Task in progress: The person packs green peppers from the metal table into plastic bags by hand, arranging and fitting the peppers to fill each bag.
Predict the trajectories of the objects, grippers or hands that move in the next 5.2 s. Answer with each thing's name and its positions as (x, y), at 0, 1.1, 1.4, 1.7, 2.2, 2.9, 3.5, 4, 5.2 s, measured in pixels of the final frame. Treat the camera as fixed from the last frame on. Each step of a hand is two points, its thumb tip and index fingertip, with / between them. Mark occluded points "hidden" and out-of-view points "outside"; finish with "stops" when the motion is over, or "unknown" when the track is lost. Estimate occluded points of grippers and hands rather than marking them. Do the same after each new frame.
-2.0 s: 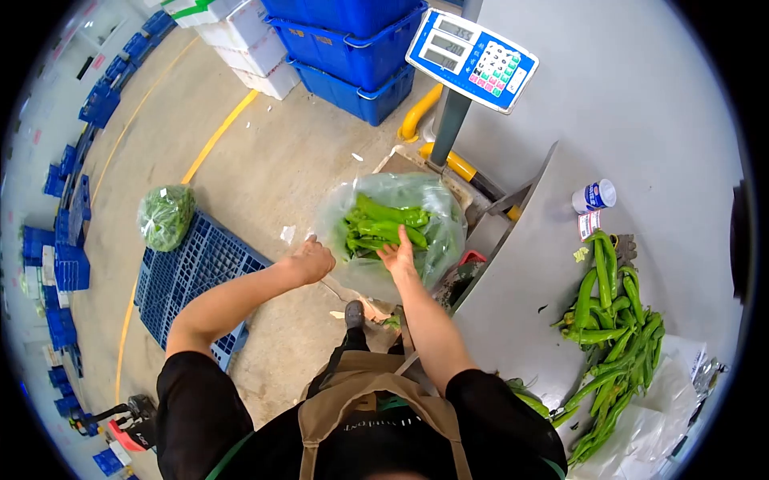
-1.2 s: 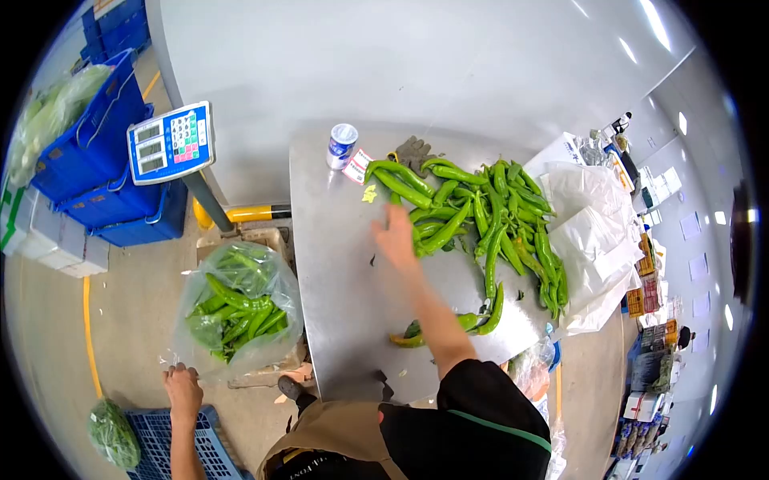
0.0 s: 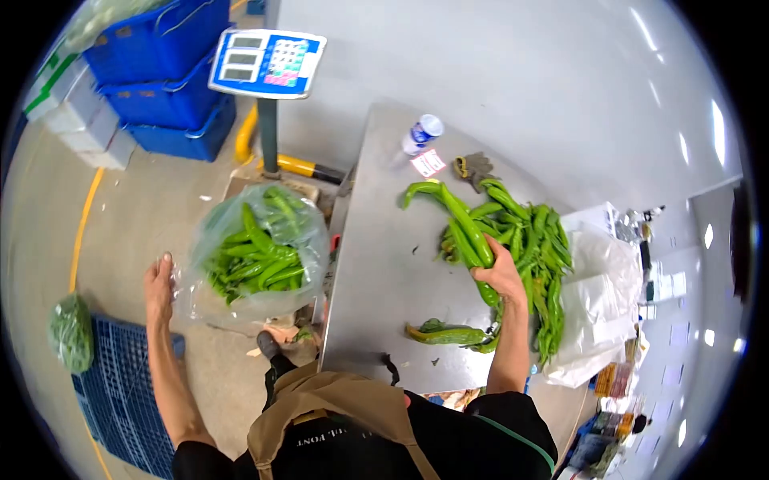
clear plastic bag of green peppers: (256, 254) (245, 252) (236, 253) (254, 241) (287, 245) (298, 246) (283, 252) (283, 252) (255, 255)
bunch of long green peppers: (466, 234) (368, 200) (253, 252) (267, 264) hidden hidden hidden hidden hidden
bunch of long green peppers: (457, 244) (457, 244) (457, 244) (457, 244) (469, 244) (466, 232) (427, 256) (409, 265) (384, 268)
left hand: (170, 259)/(173, 264) (179, 268)/(184, 274) (188, 292)/(190, 290) (170, 304)/(170, 304) (202, 288)/(196, 285) (278, 292)/(273, 272) (390, 259)/(384, 245) (374, 267)/(364, 260) (258, 242)/(260, 246)
right hand: (474, 270)/(481, 235) (401, 207)/(383, 175) (271, 252)/(255, 240) (304, 298)/(295, 290) (486, 256)/(481, 221) (469, 251)/(473, 215) (442, 269)/(433, 231) (426, 274)/(408, 239) (398, 286)/(377, 253)

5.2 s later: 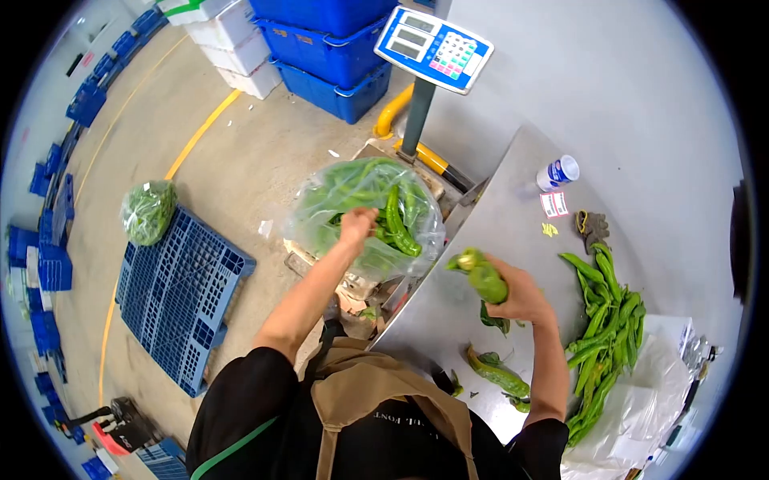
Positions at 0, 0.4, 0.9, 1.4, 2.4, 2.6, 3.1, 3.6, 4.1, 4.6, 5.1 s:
bunch of long green peppers: (485, 280) (396, 215) hidden hidden hidden hidden hidden hidden hidden hidden hidden
thick green pepper with brownish shoulder: hidden hidden (352, 181) (382, 214) (453, 298) (516, 335) (553, 339) stops
long green pepper: (583, 266) (583, 266) (583, 266) (583, 266) (583, 266) (583, 266) (583, 266) (587, 266) (575, 275) (526, 271) (374, 227)
bunch of long green peppers: hidden hidden hidden hidden hidden hidden (595, 345) (595, 341) (588, 334) (580, 335) (580, 333)
left hand: (374, 208)/(374, 212) (341, 148)/(353, 153) (330, 138)/(335, 143) (366, 192)/(364, 202) (425, 299)/(431, 303) (448, 317)/(448, 317) (468, 318)/(467, 315) (576, 279)/(588, 266) (579, 291)/(586, 275) (532, 291)/(531, 284) (371, 201)/(380, 212)
right hand: (488, 303)/(483, 264) (414, 230)/(407, 209) (413, 185)/(425, 177) (425, 225)/(427, 205) (485, 309)/(483, 286) (522, 349)/(534, 330) (584, 353)/(587, 362) (587, 344)/(606, 343) (573, 340)/(597, 332) (567, 349)/(595, 338) (567, 351)/(595, 335)

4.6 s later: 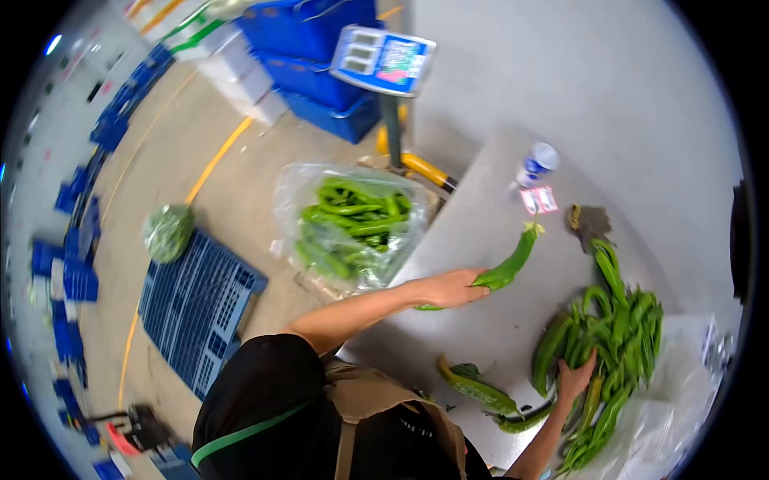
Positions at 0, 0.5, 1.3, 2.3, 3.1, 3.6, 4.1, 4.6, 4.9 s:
clear plastic bag of green peppers: (348, 226) (348, 226) (357, 221) (329, 225) (362, 232) (364, 229) (345, 234) (334, 230) (343, 229)
long green pepper: (500, 274) (349, 237) hidden hidden hidden hidden hidden hidden hidden
bunch of long green peppers: (578, 346) (578, 343) (576, 350) (357, 229) hidden hidden hidden hidden hidden
bunch of curved green peppers: (610, 270) (610, 270) (610, 270) (610, 270) (610, 270) (601, 270) (571, 245) (326, 220) hidden
left hand: (488, 292)/(493, 285) (335, 211)/(346, 221) (332, 281)/(331, 279) (315, 287)/(320, 282) (325, 280)/(327, 276) (333, 279)/(330, 268) (327, 267)/(316, 242) (290, 276)/(294, 277) (294, 277)/(294, 277)
right hand: (563, 362)/(596, 348) (563, 364)/(595, 345) (561, 361)/(588, 345) (331, 243)/(328, 233) (604, 315)/(628, 295) (599, 298)/(614, 266) (581, 276)/(589, 228) (339, 233)/(338, 212) (396, 251)/(399, 225)

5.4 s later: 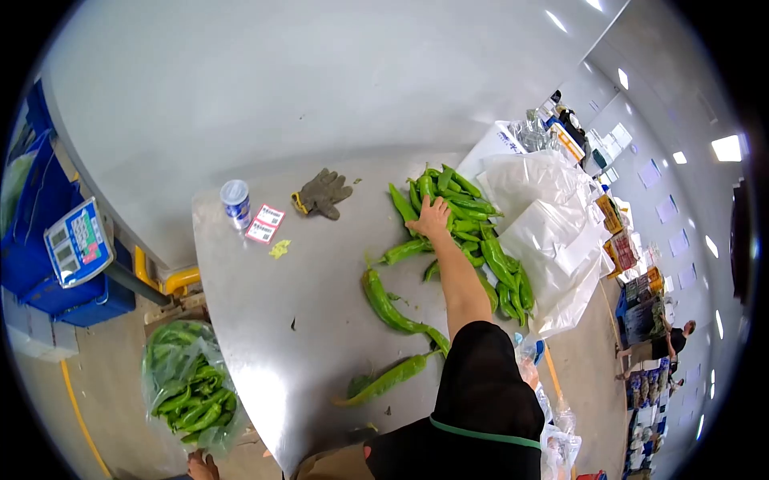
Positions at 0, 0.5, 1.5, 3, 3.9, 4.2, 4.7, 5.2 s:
clear plastic bag of green peppers: (192, 386) (190, 383) (186, 399) (172, 409) (165, 406) (182, 393) stops
bunch of long green peppers: (415, 202) (410, 206) (343, 284) (231, 422) (178, 376) hidden hidden hidden
bunch of long green peppers: hidden hidden hidden hidden hidden hidden (507, 267) (495, 251)
left hand: (208, 458)/(200, 451) (216, 449)/(206, 445) (143, 380)/(150, 377) (187, 397)/(197, 393) (107, 409)/(111, 412) (116, 407)/(119, 404) (186, 408)/(187, 397) (429, 281)/(427, 249)
right hand: (410, 224)/(430, 194) (402, 227)/(414, 190) (369, 309)/(363, 265) (283, 436)/(249, 390) (178, 360)/(175, 338) (194, 380)/(192, 357) (463, 282)/(472, 260) (488, 268)/(498, 238)

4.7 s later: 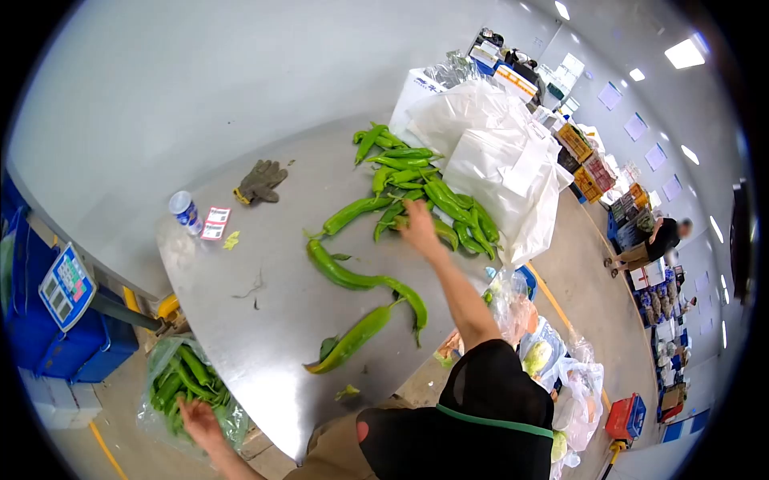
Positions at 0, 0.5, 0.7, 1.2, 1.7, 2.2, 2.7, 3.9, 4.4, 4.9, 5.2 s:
clear plastic bag of green peppers: (189, 390) (189, 390) (189, 390) (189, 390) (189, 390) (189, 390) (190, 410) (185, 395) stops
long green pepper: (350, 212) (350, 212) (349, 213) (342, 216) (251, 287) (180, 403) hidden hidden hidden hidden hidden
bunch of long green peppers: (445, 199) (439, 191) (440, 191) (436, 190) (417, 202) (202, 415) (184, 425) hidden hidden hidden hidden
pair of green peppers: hidden hidden hidden hidden hidden hidden hidden (396, 206) (402, 209) (390, 201) (327, 224)
small bunch of green peppers: hidden hidden hidden hidden hidden hidden hidden (472, 232) (470, 229) (468, 196) (427, 197)
left hand: (179, 404)/(180, 395) (372, 233)/(361, 203) (385, 227)/(374, 192) (356, 228)/(339, 214) (252, 313)/(251, 296) (169, 419)/(181, 414) (254, 445)/(248, 447) (301, 298)/(291, 281) (384, 216)/(400, 186) (384, 226)/(376, 209) (348, 252)/(341, 237)
right hand: (403, 225)/(405, 201) (438, 209)/(442, 178) (438, 210)/(441, 181) (433, 209)/(438, 182) (415, 217)/(411, 182) (241, 402)/(201, 384) (194, 425)/(173, 399) (469, 258)/(480, 226) (471, 249)/(475, 220) (462, 210)/(469, 185) (423, 220)/(435, 188)

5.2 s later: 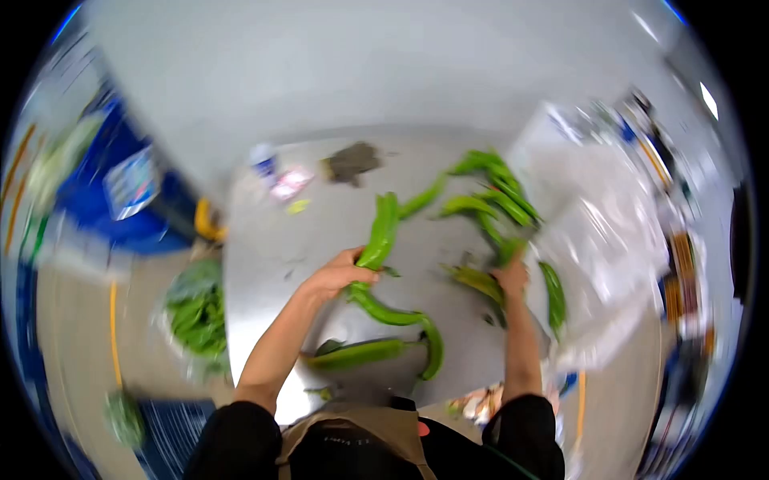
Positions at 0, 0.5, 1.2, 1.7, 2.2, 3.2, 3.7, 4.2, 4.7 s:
clear plastic bag of green peppers: (196, 314) (196, 314) (189, 320) (200, 317) (197, 289) (198, 299) stops
pair of green peppers: (380, 238) (210, 337) hidden hidden hidden hidden hidden hidden hidden
small bunch of green peppers: (508, 252) (465, 217) (182, 318) hidden hidden hidden hidden hidden hidden
slender green pepper: (422, 199) (422, 199) (422, 199) (422, 199) (422, 199) (428, 191) (405, 215) (412, 219) (285, 271)
bunch of curved green peppers: (480, 206) (480, 206) (480, 206) (480, 206) (481, 205) (493, 203) (488, 204) (464, 204) (327, 270)
left hand: (377, 279)/(383, 259) (206, 335)/(213, 334) (215, 381)/(215, 381) (212, 374)/(209, 368) (224, 320)/(226, 308) (418, 210)/(418, 194) (406, 213)/(410, 210) (411, 215)/(415, 208) (281, 298)/(283, 283)
right hand: (493, 273)/(522, 245) (476, 246)/(490, 209) (191, 345)/(184, 318) (265, 274)/(261, 250) (480, 219)/(481, 195) (503, 219)/(518, 191) (502, 220)/(518, 202) (463, 228)/(459, 197) (301, 306)/(292, 288)

